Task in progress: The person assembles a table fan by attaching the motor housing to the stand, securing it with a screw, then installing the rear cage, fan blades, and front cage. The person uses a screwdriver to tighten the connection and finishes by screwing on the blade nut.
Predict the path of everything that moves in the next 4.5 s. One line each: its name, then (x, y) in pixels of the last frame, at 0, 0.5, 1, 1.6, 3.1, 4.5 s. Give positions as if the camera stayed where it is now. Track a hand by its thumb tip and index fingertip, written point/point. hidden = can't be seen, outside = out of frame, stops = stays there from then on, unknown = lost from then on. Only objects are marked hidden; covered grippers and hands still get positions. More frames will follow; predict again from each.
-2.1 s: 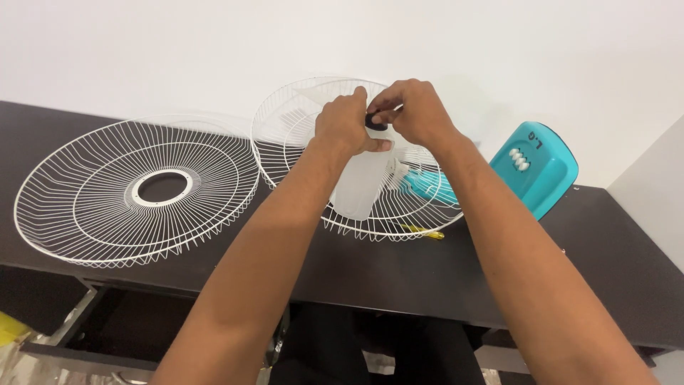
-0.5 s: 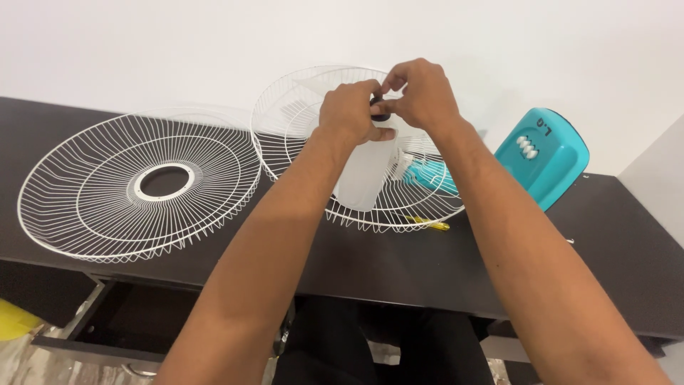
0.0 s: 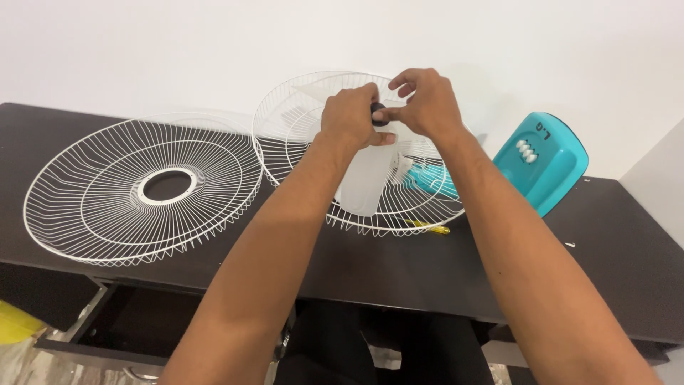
right hand: (383, 118)/(397, 90) (386, 116)/(404, 94) (382, 114)/(404, 95) (378, 118)/(393, 97) (388, 114)/(386, 109) (398, 120)/(401, 115)

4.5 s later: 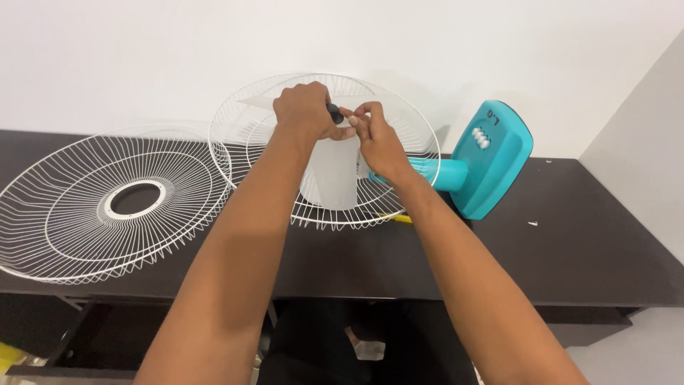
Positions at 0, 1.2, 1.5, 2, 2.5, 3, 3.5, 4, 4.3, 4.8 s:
black blade nut: (335, 113) (327, 112) (327, 111) (326, 112) (330, 115) (329, 113) (329, 114) (320, 118) stops
translucent fan blades: (333, 135) (327, 133) (324, 131) (323, 132) (326, 137) (325, 135) (326, 136) (318, 140) stops
left hand: (349, 140)/(321, 112) (340, 137)/(316, 113) (333, 135)/(324, 102) (328, 138)/(319, 107) (335, 139)/(321, 112) (331, 139)/(319, 120) (335, 135)/(316, 114) (286, 130)/(261, 93) (183, 125)/(148, 98) (36, 202)/outside
right hand: (353, 117)/(357, 112) (345, 112)/(337, 105) (340, 118)/(339, 105) (339, 127)/(336, 110) (346, 128)/(341, 116) (342, 127)/(357, 90) (345, 124)/(363, 86) (308, 118)/(316, 88) (198, 136)/(197, 98) (96, 273)/(94, 221)

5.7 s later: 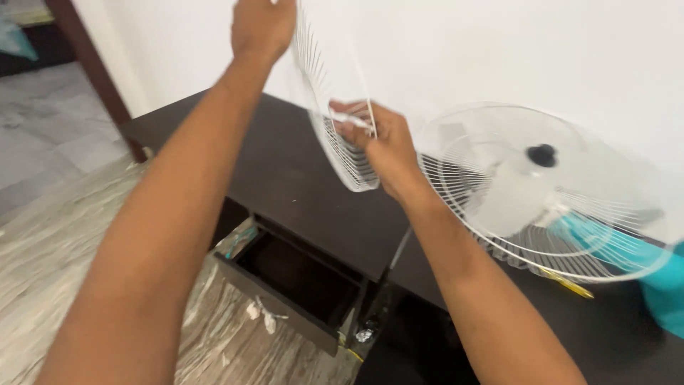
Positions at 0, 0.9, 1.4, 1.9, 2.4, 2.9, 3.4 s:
white wire front cage: (333, 94) (595, 120) (526, 158) (523, 178) (523, 179) (524, 178) (529, 179)
left hand: outside/(269, 4) (521, 68)/(462, 73) (470, 109)/(449, 123) (464, 125)/(433, 139) (464, 120)/(437, 139) (470, 113)/(440, 131) (483, 117)/(436, 121)
right hand: (345, 123)/(339, 113) outside (676, 176)/(672, 210) (657, 192)/(666, 219) (658, 197)/outside (668, 198)/(681, 216) (672, 201)/outside

